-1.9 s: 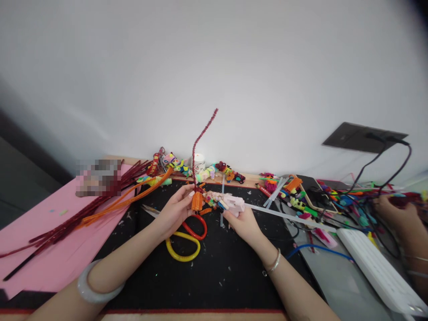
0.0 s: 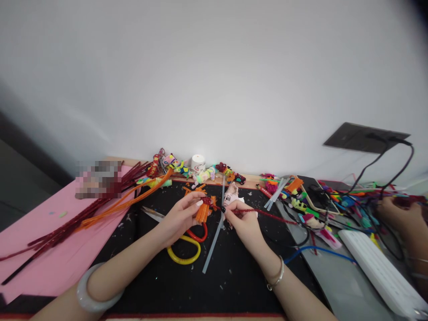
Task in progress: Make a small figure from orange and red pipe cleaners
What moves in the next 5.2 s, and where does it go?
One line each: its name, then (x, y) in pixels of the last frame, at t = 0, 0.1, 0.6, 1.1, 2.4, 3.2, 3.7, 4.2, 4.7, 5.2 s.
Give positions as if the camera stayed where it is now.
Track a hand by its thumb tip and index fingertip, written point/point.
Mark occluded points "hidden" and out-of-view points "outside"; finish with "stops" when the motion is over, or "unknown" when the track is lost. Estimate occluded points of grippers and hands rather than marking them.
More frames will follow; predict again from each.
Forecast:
pale pink hot glue gun: (231, 197) (231, 197) (231, 197) (231, 197) (231, 197) (231, 197) (232, 199) (233, 199) (230, 207) (229, 208)
left hand: (205, 204)/(205, 197) (208, 208)/(205, 198) (208, 210)/(209, 197) (209, 212)/(212, 199) (210, 214)/(213, 203) (207, 212)/(211, 205) (202, 203)/(204, 197) (202, 201)/(202, 195) (199, 198)/(199, 191) (200, 198)/(199, 192)
right hand: (225, 208)/(227, 216) (225, 209)/(227, 217) (223, 211)/(224, 219) (223, 211)/(224, 218) (224, 210)/(223, 215) (220, 218)/(218, 224) (231, 209)/(227, 198) (240, 209)/(239, 197) (224, 215)/(222, 213) (224, 216)/(220, 214)

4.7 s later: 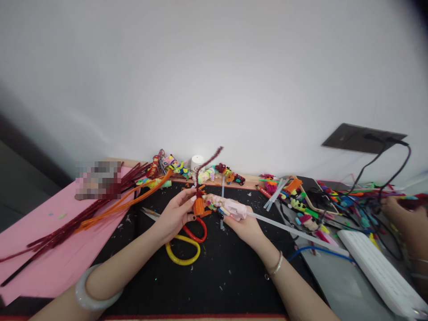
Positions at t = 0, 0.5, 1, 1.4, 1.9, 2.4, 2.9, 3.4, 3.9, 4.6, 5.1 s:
orange and red pipe cleaner figure: (199, 202) (199, 202) (199, 201) (198, 201) (199, 201) (203, 209) (206, 209) (203, 211) (205, 211) stops
pale pink hot glue gun: (229, 207) (229, 208) (230, 206) (229, 207) (233, 196) (235, 199) stops
left hand: (199, 198)/(198, 192) (200, 198)/(199, 192) (199, 197)/(199, 192) (199, 197)/(198, 191) (198, 197)/(199, 192) (202, 208)/(209, 203) (208, 209)/(210, 202) (210, 217)/(206, 204) (209, 214)/(208, 202) stops
right hand: (224, 215)/(222, 213) (223, 217)/(219, 214) (225, 215)/(222, 214) (226, 214)/(223, 213) (238, 205)/(237, 197) (219, 220)/(221, 208) (226, 211)/(225, 222) (224, 213)/(221, 221) (225, 211)/(221, 218) stops

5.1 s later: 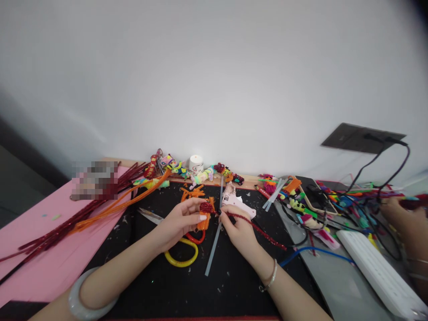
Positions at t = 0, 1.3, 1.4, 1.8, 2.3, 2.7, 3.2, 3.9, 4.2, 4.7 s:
orange and red pipe cleaner figure: (205, 213) (209, 214) (209, 214) (208, 215) (205, 212) (203, 208) (198, 202) stops
pale pink hot glue gun: (233, 200) (233, 200) (233, 200) (233, 200) (233, 200) (233, 200) (230, 200) (226, 209) stops
left hand: (206, 218)/(208, 202) (208, 215)/(211, 200) (208, 216)/(212, 200) (208, 216)/(213, 203) (205, 214)/(211, 202) (203, 209)/(206, 198) (198, 200)/(198, 190) stops
right hand: (222, 212)/(218, 218) (222, 212)/(218, 220) (222, 212)/(218, 220) (222, 212)/(218, 220) (218, 220)/(214, 226) (219, 217)/(214, 211) (237, 209)/(237, 198) (221, 216)/(219, 215) stops

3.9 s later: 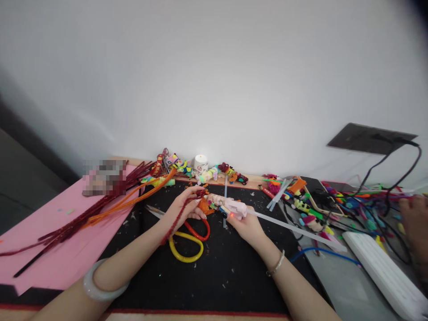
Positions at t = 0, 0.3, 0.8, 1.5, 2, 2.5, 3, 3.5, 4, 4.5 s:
orange and red pipe cleaner figure: (203, 201) (203, 201) (203, 199) (202, 198) (205, 203) (210, 212) (213, 213) (213, 215) (212, 216) (215, 218)
pale pink hot glue gun: (231, 207) (231, 207) (232, 205) (232, 200) (233, 197) (236, 199) stops
left hand: (204, 198)/(204, 189) (204, 199)/(203, 189) (203, 197)/(203, 188) (203, 196)/(202, 188) (207, 203)/(208, 194) (212, 213)/(217, 205) (214, 211)/(216, 203) (215, 212)/(213, 208) (211, 211)/(214, 206) (212, 214)/(217, 206)
right hand: (226, 215)/(224, 213) (226, 215)/(224, 215) (228, 213)/(227, 215) (232, 207)/(231, 208) (239, 210)/(238, 193) (220, 220)/(223, 222) (227, 208)/(227, 216) (224, 209)/(226, 213) stops

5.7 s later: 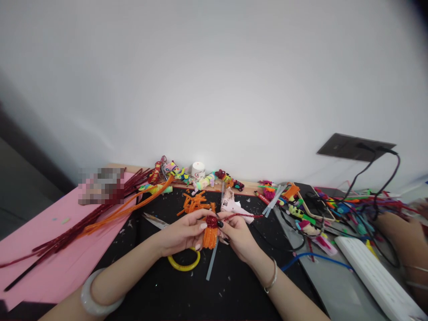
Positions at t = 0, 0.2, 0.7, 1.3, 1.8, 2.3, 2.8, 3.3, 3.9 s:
orange and red pipe cleaner figure: (211, 229) (212, 229) (211, 225) (210, 224) (209, 224) (205, 219) (202, 212) (201, 208) (198, 205)
pale pink hot glue gun: (231, 206) (231, 206) (231, 206) (231, 206) (231, 206) (231, 206) (230, 206) (230, 205) (226, 215)
left hand: (209, 225)/(215, 218) (209, 226)/(216, 219) (208, 219)/(213, 210) (209, 218)/(212, 213) (212, 221)/(212, 215) (207, 219)/(210, 212) (203, 209)/(203, 202) (200, 206)/(200, 196) (198, 203)/(197, 193)
right hand: (218, 222)/(214, 219) (218, 222)/(215, 221) (218, 219)/(217, 221) (216, 218)/(215, 220) (216, 220)/(217, 219) (219, 226)/(216, 232) (237, 215)/(233, 201) (237, 215)/(236, 204) (223, 223)/(222, 222)

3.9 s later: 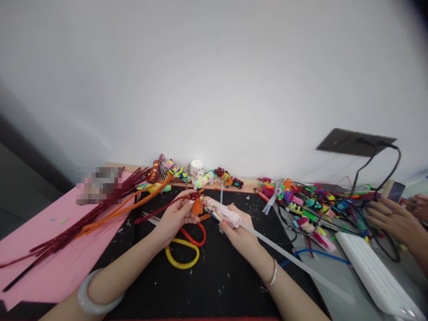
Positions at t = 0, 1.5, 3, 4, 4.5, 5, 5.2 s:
orange and red pipe cleaner figure: (197, 203) (197, 203) (197, 203) (196, 201) (206, 215) stops
pale pink hot glue gun: (224, 212) (224, 211) (226, 210) (233, 202) stops
left hand: (196, 201)/(195, 191) (197, 201)/(196, 191) (195, 200)/(196, 190) (195, 200)/(195, 192) (204, 215)/(212, 209) (212, 225)/(209, 207) (211, 225)/(208, 209)
right hand: (222, 221)/(221, 219) (223, 218)/(223, 221) (224, 217)/(223, 219) (236, 211)/(238, 195) (219, 224)/(221, 234) (225, 214)/(228, 227) (223, 216)/(225, 229)

